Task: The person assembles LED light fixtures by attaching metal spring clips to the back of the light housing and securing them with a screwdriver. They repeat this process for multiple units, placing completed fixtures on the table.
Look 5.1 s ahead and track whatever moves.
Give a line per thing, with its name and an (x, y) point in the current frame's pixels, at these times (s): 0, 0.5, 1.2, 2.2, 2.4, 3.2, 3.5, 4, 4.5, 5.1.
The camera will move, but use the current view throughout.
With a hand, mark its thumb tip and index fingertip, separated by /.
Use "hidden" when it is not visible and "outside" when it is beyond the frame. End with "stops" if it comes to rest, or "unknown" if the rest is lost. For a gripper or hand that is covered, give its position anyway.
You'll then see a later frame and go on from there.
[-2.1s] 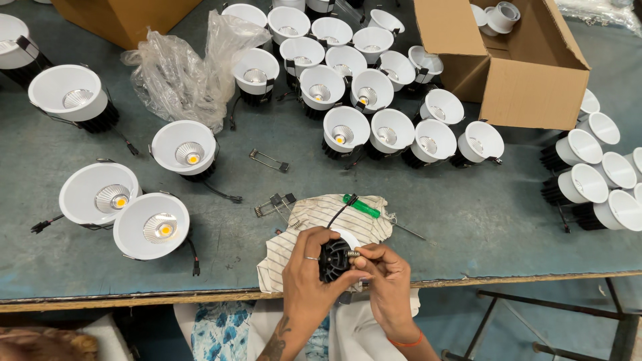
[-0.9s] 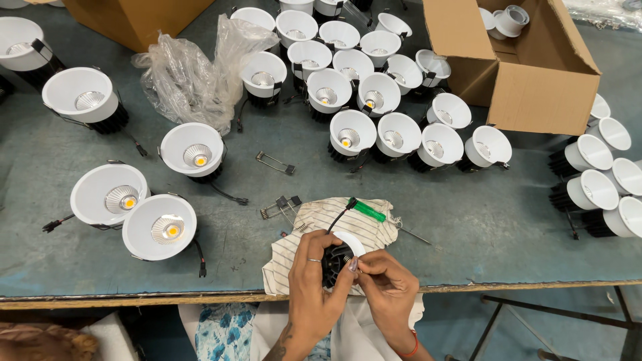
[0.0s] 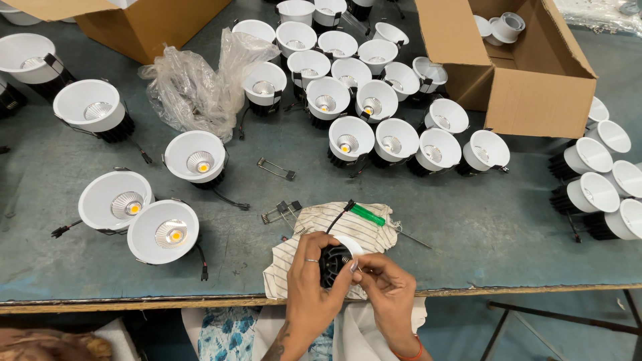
white LED downlight with black heat sink: (338, 262) (338, 262) (330, 260) (332, 263) (333, 266) (330, 273) (326, 271) (323, 273) (330, 273) (339, 275)
metal spring clip: (352, 264) (350, 266) (339, 262) (350, 275) (349, 278) (342, 274) (341, 277) (342, 274) (337, 272) (347, 275)
left hand: (352, 263)/(333, 242) (350, 263)/(331, 244) (337, 252)/(322, 236) (340, 260)/(327, 242) (339, 263)/(332, 244) (319, 265)/(326, 261) (319, 266)/(320, 258) (322, 265)/(317, 256) (321, 256)/(323, 257) (335, 255)/(336, 243)
right hand: (355, 273)/(358, 255) (356, 276)/(368, 253) (324, 307)/(351, 261) (355, 285)/(358, 274) (342, 294)/(359, 282) (337, 279)/(352, 276) (333, 281)/(351, 278) (335, 276)/(352, 275) (344, 277)/(363, 272) (354, 284)/(362, 278)

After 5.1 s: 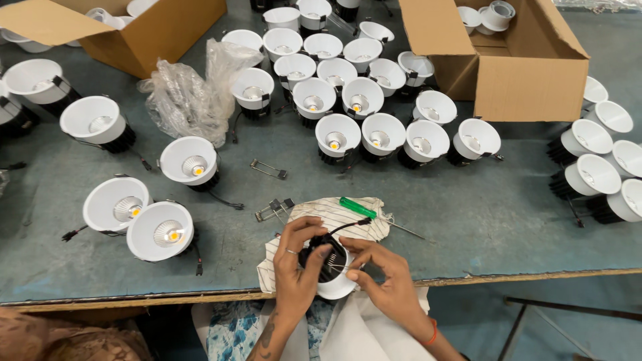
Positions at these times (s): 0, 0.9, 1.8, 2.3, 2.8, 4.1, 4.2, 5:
white LED downlight with black heat sink: (329, 267) (328, 267) (329, 270) (322, 280) (322, 286) (322, 282) stops
green-handled screwdriver: (378, 217) (378, 217) (378, 217) (378, 217) (378, 217) (372, 219) (372, 218) (427, 350)
metal spring clip: (338, 266) (334, 263) (338, 283) (335, 302) (339, 307) (332, 298) stops
left hand: (324, 247)/(324, 236) (324, 252)/(332, 243) (344, 273)/(336, 254) (342, 314)/(336, 288) (342, 307)/(334, 293) (341, 298)/(332, 288) (341, 298)/(333, 287) (341, 296)/(333, 277)
right hand: (345, 274)/(352, 268) (343, 262)/(351, 263) (373, 266)/(370, 262) (340, 307)/(341, 302) (343, 308)/(345, 306) (363, 216)/(367, 211) (351, 216)/(356, 207) outside

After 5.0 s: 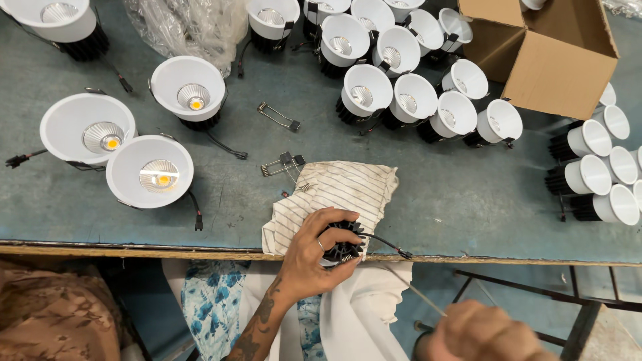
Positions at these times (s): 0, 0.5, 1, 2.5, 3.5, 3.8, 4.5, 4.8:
white LED downlight with black heat sink: (340, 242) (340, 243) (342, 242) (343, 241) (359, 236) (360, 226) (364, 224) (367, 222)
green-handled screwdriver: (451, 323) (418, 306) (423, 302) (385, 219) (403, 203) stops
left hand: (356, 260)/(354, 241) (354, 262)/(352, 235) (353, 261)/(350, 240) (357, 255)/(350, 233) (350, 257)/(385, 205) (357, 258)/(377, 193) (358, 256)/(399, 214) (372, 260)/(392, 195)
right hand: (505, 347)/(500, 357) (479, 346)/(441, 337) (517, 335)/(450, 331) (434, 204)/(388, 224) (372, 193)/(377, 186) (371, 194)/(378, 187) (373, 197)/(379, 187) (376, 198)/(378, 186)

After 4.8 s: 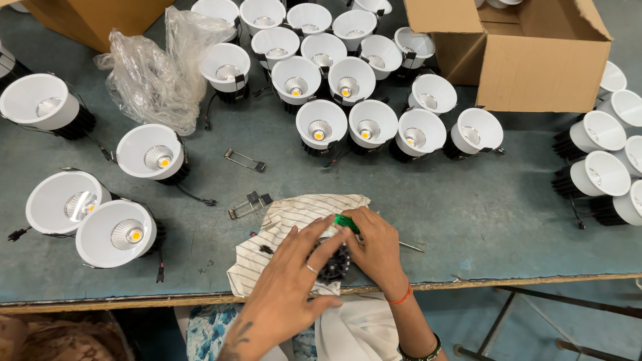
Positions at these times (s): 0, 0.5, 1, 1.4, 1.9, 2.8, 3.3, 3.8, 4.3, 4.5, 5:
white LED downlight with black heat sink: (327, 258) (314, 262) (311, 257) stops
green-handled screwdriver: (374, 233) (378, 232) (392, 198) stops
metal spring clip: (257, 206) (257, 206) (263, 209) (248, 216) (320, 282) (324, 304) (331, 337) (338, 330) (343, 334) (351, 336) (355, 324)
left hand: (333, 298)/(339, 231) (330, 291)/(326, 234) (245, 236)/(264, 213) (248, 231)/(245, 225) (308, 295)/(310, 288) (321, 310)/(306, 323) (324, 327)/(316, 321) (339, 338)/(325, 330) (342, 337)/(317, 337) (343, 337)/(321, 340) (308, 304)/(300, 282)
right hand: (345, 229)/(346, 216) (349, 225)/(352, 215) (351, 218)/(358, 207) (362, 218)/(367, 213) (322, 290)/(322, 279) (333, 310)/(326, 299) (337, 325)/(335, 325) (352, 337)/(350, 328) (348, 334)/(348, 325) (348, 335)/(342, 321) (354, 322)/(350, 310)

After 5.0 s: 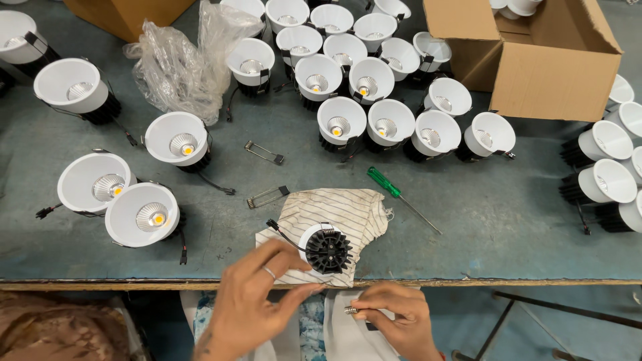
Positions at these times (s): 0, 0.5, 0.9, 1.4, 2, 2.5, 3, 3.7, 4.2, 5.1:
white LED downlight with black heat sink: (325, 249) (337, 253) (337, 264) (335, 253) (345, 249) (349, 254) (346, 256) (340, 251) (342, 251) (326, 254)
metal spring clip: (361, 316) (373, 314) (360, 286) (364, 269) (360, 269) (365, 259) (363, 260) (351, 256) (352, 256) (342, 259)
left hand: (320, 293)/(312, 272) (331, 286)/(358, 243) (347, 304)/(331, 236) (351, 276)/(349, 236) (362, 271)/(345, 229) (369, 269)/(351, 237) (361, 256)/(350, 244) (350, 250)/(337, 236) (354, 252)/(337, 237) (326, 250)/(324, 227)
right hand: (360, 314)/(357, 302) (375, 308)/(373, 294) (369, 275)/(367, 263) (372, 252)/(367, 242) (369, 255)/(368, 245) (373, 263)/(371, 254) (369, 266)/(382, 267) (353, 280)/(363, 270) (347, 286)/(366, 262) (355, 265)/(355, 240)

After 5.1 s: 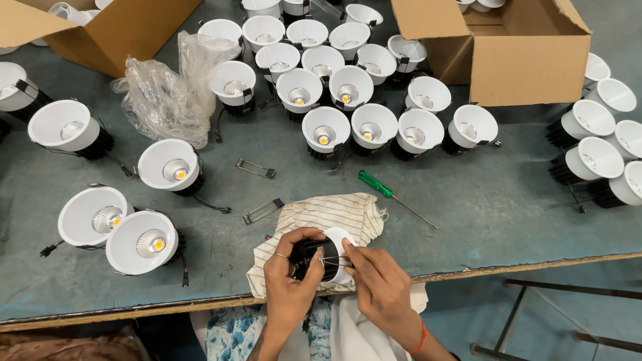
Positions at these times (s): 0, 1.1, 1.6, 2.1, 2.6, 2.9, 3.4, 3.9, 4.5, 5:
white LED downlight with black heat sink: (321, 258) (319, 266) (317, 268) (331, 267) (335, 261) (326, 267) (314, 266) (314, 267) (319, 278) (319, 273)
green-handled screwdriver: (393, 196) (393, 196) (393, 196) (393, 196) (393, 196) (393, 196) (393, 196) (393, 196) (393, 196) (409, 181)
metal spring clip: (336, 262) (335, 268) (332, 270) (345, 261) (347, 268) (339, 289) (325, 283) (325, 281) (320, 295) (321, 293)
left hand: (320, 254)/(316, 232) (314, 262)/(319, 245) (316, 264)/(320, 246) (321, 252)/(318, 228) (342, 267)/(356, 243) (338, 290)/(347, 269) (345, 295)/(325, 265) (337, 280)/(324, 264) (343, 304)/(341, 267) (342, 296)/(338, 263)
right hand: (350, 266)/(346, 242) (328, 274)/(347, 269) (332, 270)/(337, 254) (341, 267)/(351, 262) (347, 276)/(352, 272) (342, 290)/(346, 287) (341, 289)/(341, 278) (339, 287)/(343, 273) (391, 208)/(395, 195) (392, 179)/(387, 161)

